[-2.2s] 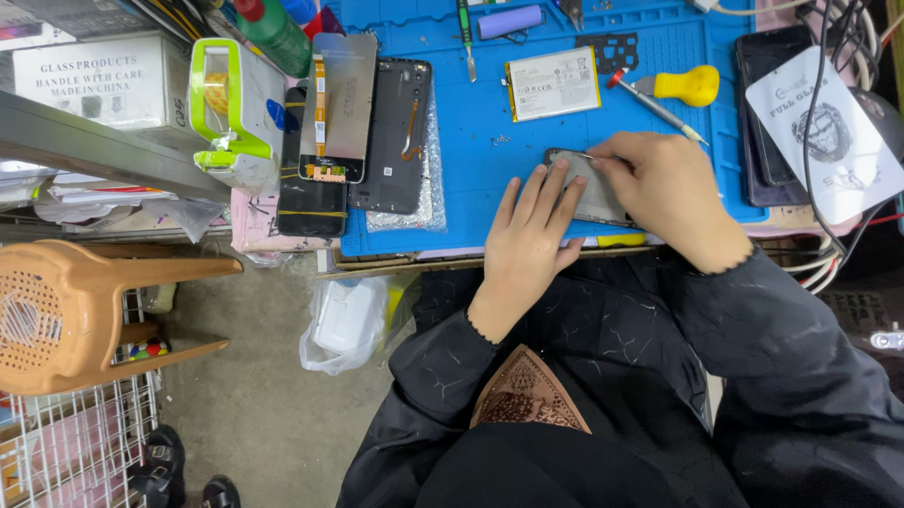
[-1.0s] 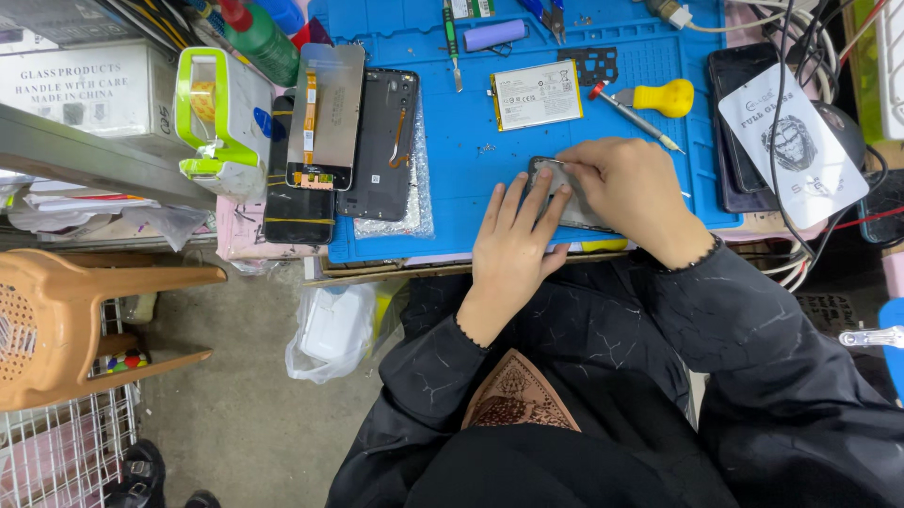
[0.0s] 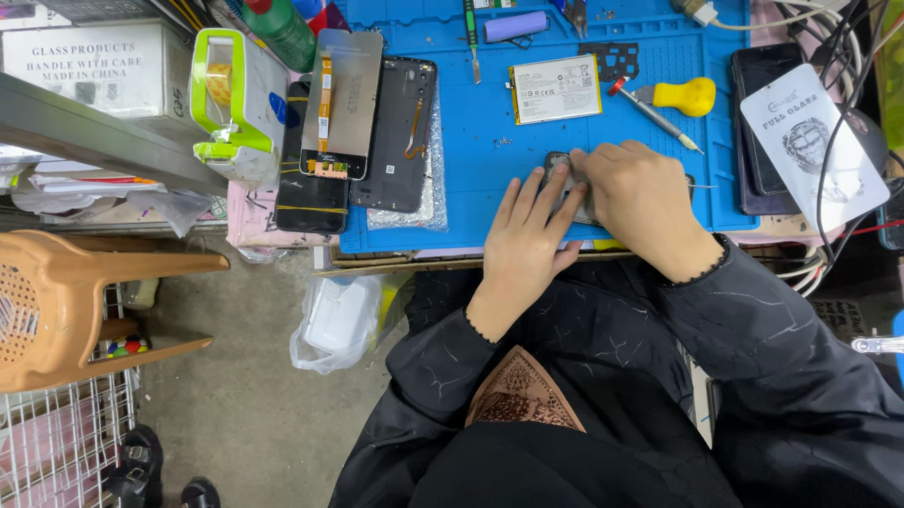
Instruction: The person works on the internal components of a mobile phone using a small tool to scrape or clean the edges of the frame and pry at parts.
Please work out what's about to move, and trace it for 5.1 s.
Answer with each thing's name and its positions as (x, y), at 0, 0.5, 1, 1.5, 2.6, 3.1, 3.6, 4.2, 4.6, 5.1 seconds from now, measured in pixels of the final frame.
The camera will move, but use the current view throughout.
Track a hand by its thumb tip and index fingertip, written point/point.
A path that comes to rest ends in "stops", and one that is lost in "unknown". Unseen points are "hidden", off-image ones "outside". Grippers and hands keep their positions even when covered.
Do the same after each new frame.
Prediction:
gray phone midframe: (593, 195) (592, 195) (621, 200) (614, 198) (609, 196) (605, 199) stops
right hand: (587, 181)/(575, 157) (577, 166)/(565, 154) (580, 158)/(569, 155) (593, 164)/(574, 152) (598, 168)/(571, 149) (586, 169)/(566, 151) (584, 166)/(573, 154) (581, 164)/(570, 153) (570, 158)/(568, 156) (571, 159)/(568, 153)

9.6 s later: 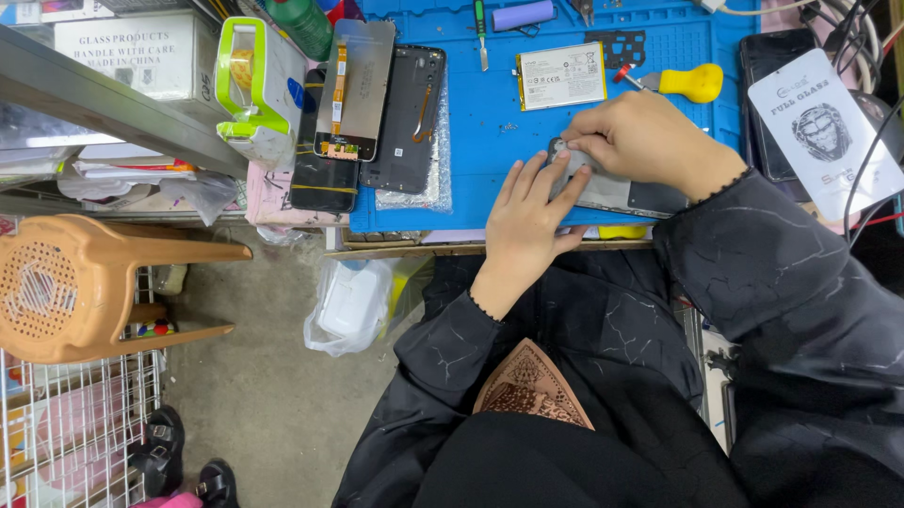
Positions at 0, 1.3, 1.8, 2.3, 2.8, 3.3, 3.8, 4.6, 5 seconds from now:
thin metal scraping tool: (569, 141) (608, 134) (615, 129) (609, 133) (609, 133) (611, 134) (610, 135) (608, 139) (575, 135)
left hand: (581, 230)/(588, 169) (559, 147)/(557, 140) (563, 137)/(563, 130) (551, 140)/(552, 132) (553, 143)/(549, 136) (565, 142)/(560, 136) (549, 136)/(550, 128) (531, 136)/(544, 102) (570, 178)/(554, 142)
right hand: (578, 146)/(571, 139) (591, 146)/(594, 127) (598, 141)/(601, 120) (593, 141)/(598, 130) (591, 143)/(599, 131) (594, 142)/(599, 132) (595, 142)/(601, 131) (591, 147)/(591, 135) (597, 142)/(584, 133)

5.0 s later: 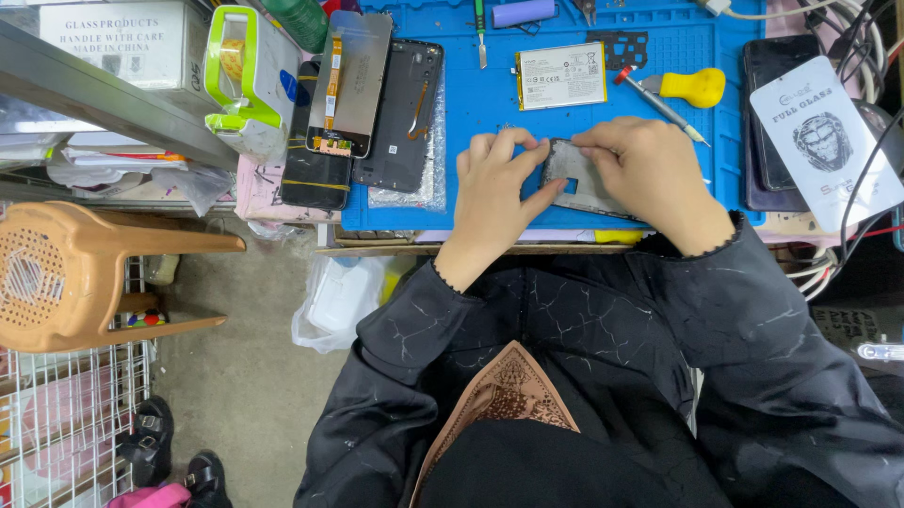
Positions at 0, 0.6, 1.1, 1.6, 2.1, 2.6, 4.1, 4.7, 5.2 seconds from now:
left hand: (563, 186)/(548, 148) (563, 186)/(550, 153) (563, 185)/(550, 153) (564, 186)/(552, 153) (564, 186)/(550, 155) (565, 189)/(552, 156) (563, 189)/(553, 155) (562, 189)/(548, 149) (589, 231)/(582, 182)
right hand: (591, 150)/(579, 141) (590, 152)/(576, 143) (578, 148)/(570, 144) (588, 150)/(578, 145) (579, 150)/(580, 144) (579, 151)/(578, 142) (571, 148)/(577, 149) (588, 155)/(581, 145) (582, 140)/(570, 138)

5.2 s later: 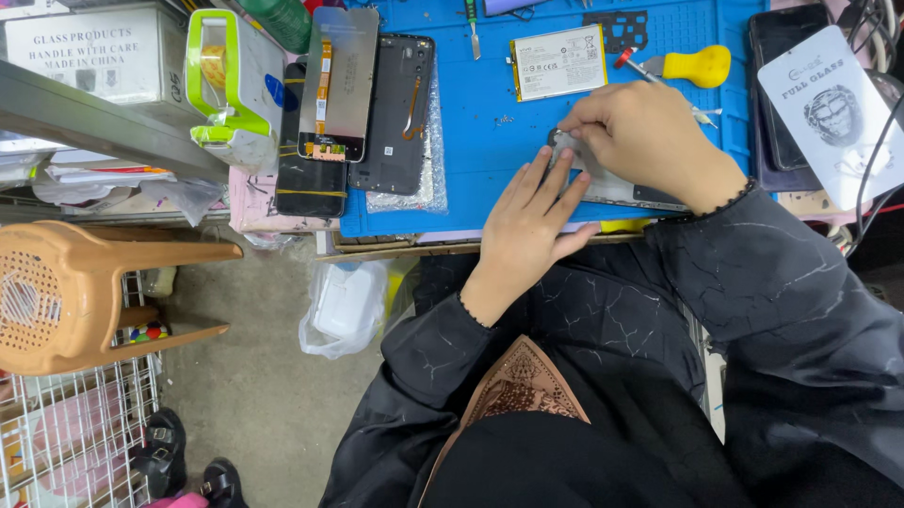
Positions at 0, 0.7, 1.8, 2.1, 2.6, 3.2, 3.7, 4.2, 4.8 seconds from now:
thin metal scraping tool: (564, 131) (569, 132) (567, 132) (561, 137) (564, 134) (563, 134) (568, 132) (566, 138) (613, 161)
right hand: (582, 130)/(570, 128) (577, 133)/(568, 130) (579, 134)/(571, 129) (573, 138)/(571, 136) (580, 133)/(573, 130) (574, 138)/(570, 133) (562, 139)/(557, 133) (563, 142)/(563, 134) (619, 159)/(621, 149)

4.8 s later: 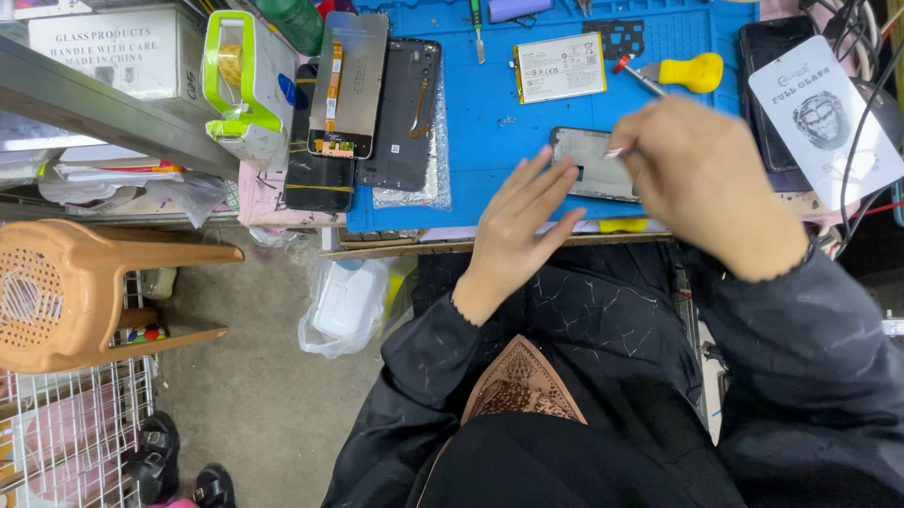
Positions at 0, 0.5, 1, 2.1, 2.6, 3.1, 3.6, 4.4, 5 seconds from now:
thin metal scraping tool: (617, 152) (594, 285) (672, 225) (579, 121) (571, 124) (577, 121) (568, 126) (595, 104) (590, 107)
left hand: (584, 215)/(576, 172) (569, 279)/(567, 272) (556, 181)/(552, 132) (575, 217)/(582, 160) (574, 217)/(580, 160) (582, 216)/(581, 160) (577, 197)/(578, 162) stops
right hand: (623, 150)/(625, 140) (581, 288)/(581, 274) (676, 234)/(671, 215) (606, 136)/(588, 120) (593, 132)/(574, 118) (587, 123)/(578, 117) (574, 128)/(570, 126) (579, 124)/(578, 115) (571, 123)/(579, 116)

